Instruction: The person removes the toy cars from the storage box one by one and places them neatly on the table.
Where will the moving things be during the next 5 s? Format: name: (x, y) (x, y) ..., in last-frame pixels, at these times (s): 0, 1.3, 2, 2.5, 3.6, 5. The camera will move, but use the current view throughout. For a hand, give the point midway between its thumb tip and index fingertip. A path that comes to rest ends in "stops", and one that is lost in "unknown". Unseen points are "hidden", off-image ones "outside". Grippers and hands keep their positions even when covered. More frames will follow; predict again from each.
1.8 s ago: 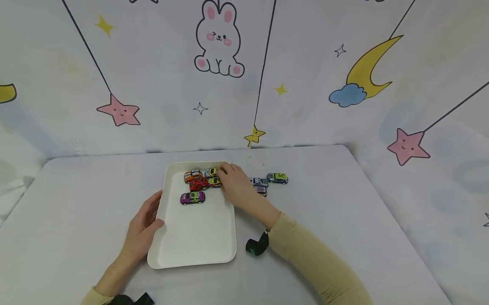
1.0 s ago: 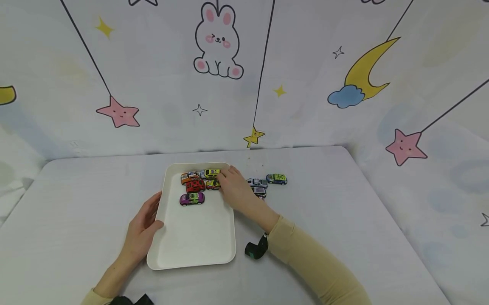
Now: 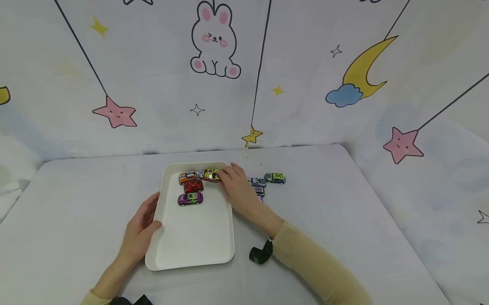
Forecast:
yellow and red toy car: (212, 175) (260, 180) (274, 183) (276, 187) stops
right hand: (219, 179) (268, 181) (282, 182) (283, 186) (281, 187) (277, 182)

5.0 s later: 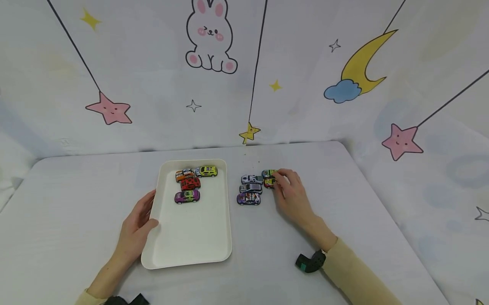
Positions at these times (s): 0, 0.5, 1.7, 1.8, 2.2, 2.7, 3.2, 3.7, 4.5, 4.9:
yellow and white toy car: (206, 171) (206, 171) (204, 172) (204, 172) (206, 173) (207, 174) (207, 174) (209, 169) (240, 177) (253, 180)
right hand: (275, 180) (230, 185) (212, 177) (212, 175) (211, 173) (211, 173) (212, 173) (215, 169) (247, 177) (265, 180)

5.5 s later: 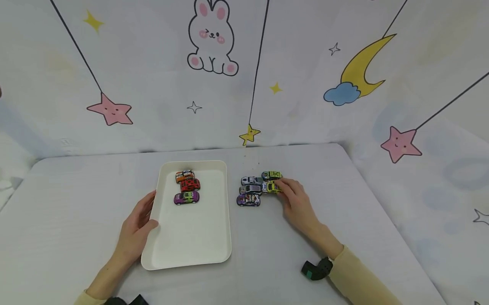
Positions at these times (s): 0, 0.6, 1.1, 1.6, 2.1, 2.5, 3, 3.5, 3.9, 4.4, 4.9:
right hand: (279, 188) (283, 192) (282, 195) (281, 195) (281, 194) (281, 194) (276, 194) (233, 199) (208, 203) (193, 203) (192, 200)

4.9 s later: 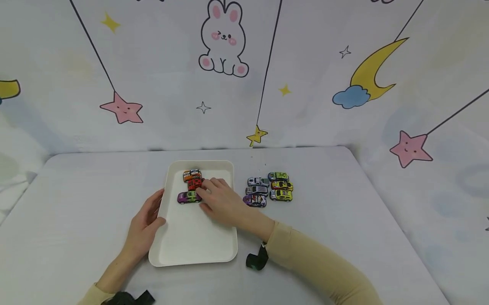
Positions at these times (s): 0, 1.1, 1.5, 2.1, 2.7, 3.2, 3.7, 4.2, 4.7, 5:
purple and green toy car: (189, 197) (192, 198) (197, 191) (222, 195) (261, 183) (294, 175) (302, 176) stops
right hand: (199, 199) (198, 200) (204, 193) (231, 196) (272, 184) (303, 176) (311, 177) (310, 177) (309, 177) (305, 178)

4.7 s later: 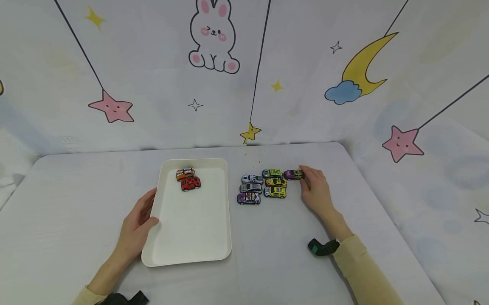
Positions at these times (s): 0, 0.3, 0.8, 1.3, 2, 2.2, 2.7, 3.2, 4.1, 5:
red toy car: (190, 183) (190, 183) (190, 183) (190, 183) (190, 183) (190, 183) (189, 185) (191, 186) (232, 178) (292, 177)
right hand: (303, 174) (299, 174) (251, 188) (242, 195) (222, 178) (202, 178) (189, 185) (192, 186) (236, 179) (299, 177)

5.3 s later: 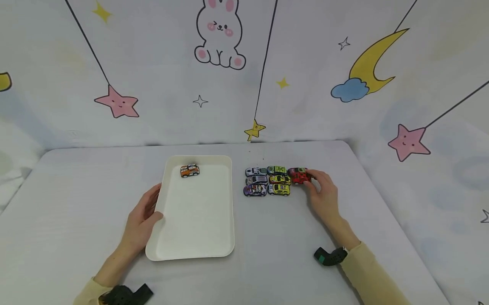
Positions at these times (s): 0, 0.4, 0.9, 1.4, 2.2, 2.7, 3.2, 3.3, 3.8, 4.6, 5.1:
orange and white toy car: (189, 170) (189, 170) (189, 170) (189, 170) (189, 170) (189, 170) (189, 170) (189, 170) (190, 171) (195, 181) (202, 193)
right hand: (308, 176) (308, 179) (308, 180) (309, 180) (308, 178) (272, 170) (223, 170) (214, 171) (191, 171) (198, 183) (206, 194)

